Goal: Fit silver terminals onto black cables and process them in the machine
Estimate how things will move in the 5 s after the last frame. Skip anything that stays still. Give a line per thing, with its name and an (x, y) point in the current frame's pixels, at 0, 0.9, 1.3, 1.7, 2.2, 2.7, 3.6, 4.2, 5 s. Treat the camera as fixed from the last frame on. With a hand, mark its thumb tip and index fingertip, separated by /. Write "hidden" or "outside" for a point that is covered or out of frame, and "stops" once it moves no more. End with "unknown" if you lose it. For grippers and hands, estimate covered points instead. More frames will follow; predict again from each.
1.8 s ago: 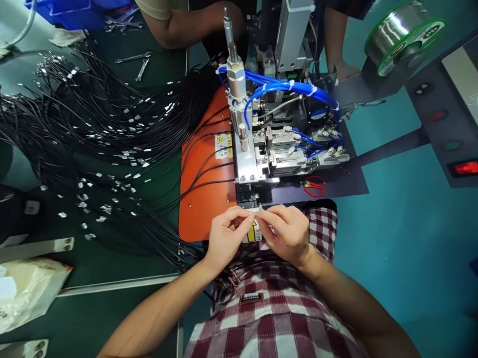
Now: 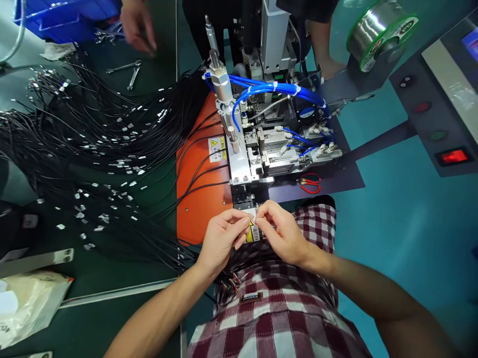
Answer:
black cable with stripped wire ends: (251, 220) (250, 219) (250, 218) (251, 220) (252, 220) (250, 222) (255, 231) (256, 225) (253, 221)
left hand: (251, 217)/(250, 220) (252, 217)/(248, 221) (252, 217)/(248, 221) (253, 220)/(251, 224) (254, 220)/(251, 225) (254, 222)/(253, 225) (259, 231)/(259, 233) (259, 227)/(258, 230) (255, 222)/(253, 226)

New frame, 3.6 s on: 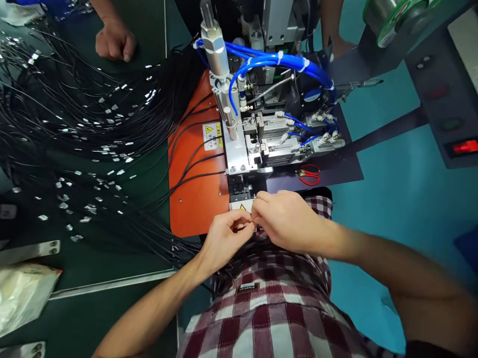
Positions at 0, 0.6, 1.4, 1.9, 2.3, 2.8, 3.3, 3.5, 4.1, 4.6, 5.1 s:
black cable with stripped wire ends: (252, 224) (254, 218) (251, 214) (246, 211) (253, 214) (253, 216) (249, 203) (251, 199) (248, 187) stops
left hand: (257, 224)/(257, 226) (258, 220)/(256, 223) (253, 214)/(251, 219) (248, 209)/(247, 213) (253, 220)/(257, 215) (252, 216)/(252, 220) (260, 211)/(254, 201) (255, 199)/(252, 204) (238, 196)/(247, 189) stops
right hand: (262, 214)/(260, 219) (254, 212)/(258, 217) (258, 211)/(258, 216) (253, 211)/(252, 213) (254, 211)/(258, 217) (262, 219)/(262, 225) (254, 198)/(258, 205) (256, 203)/(259, 209) (253, 185)/(256, 191) stops

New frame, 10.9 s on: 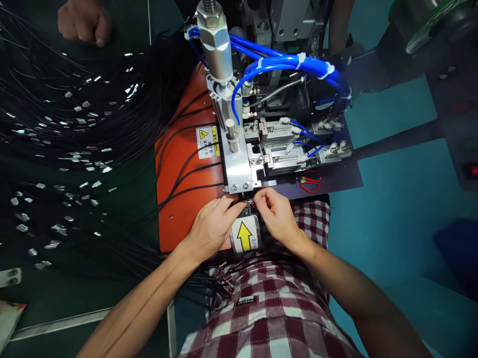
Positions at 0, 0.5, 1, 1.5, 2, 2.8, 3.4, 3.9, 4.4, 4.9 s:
black cable with stripped wire ends: (248, 203) (249, 203) (249, 204) (249, 202) (249, 202) (244, 201) (225, 204) (190, 197) stops
left hand: (234, 211)/(245, 203) (230, 215)/(245, 203) (239, 217)/(248, 204) (235, 216)/(251, 202) (240, 215)/(252, 201) (232, 221)/(243, 204) (218, 230)/(221, 209) (216, 228)/(220, 205) (204, 204)/(215, 190) (197, 230)/(213, 220)
right hand: (259, 197)/(258, 204) (260, 197)/(261, 205) (259, 204)/(257, 208) (260, 195)/(258, 202) (255, 196)/(257, 207) (255, 195)/(258, 208) (256, 197)/(256, 203) (283, 199)/(274, 201) (302, 213)/(294, 212) (294, 221)/(290, 221)

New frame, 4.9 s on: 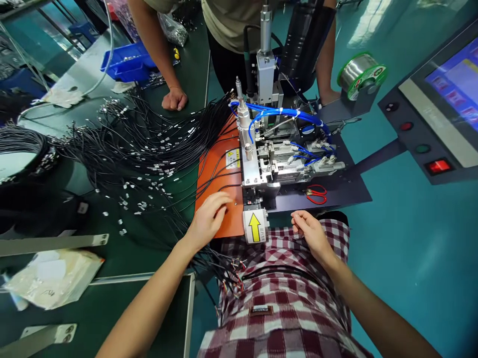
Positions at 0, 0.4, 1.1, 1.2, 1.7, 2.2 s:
black cable with stripped wire ends: hidden (214, 253) (240, 228) (251, 222) (259, 206) (253, 205)
left hand: (222, 207)/(233, 203) (205, 250)/(218, 247) (233, 233)/(235, 227) (247, 229)/(250, 220) (257, 211)/(262, 204) (253, 203)/(256, 200)
right hand: (294, 214)/(293, 218) (279, 216)/(281, 221) (257, 221)/(256, 221) (256, 220)/(255, 220) (262, 209)/(263, 211) (256, 208)/(258, 212)

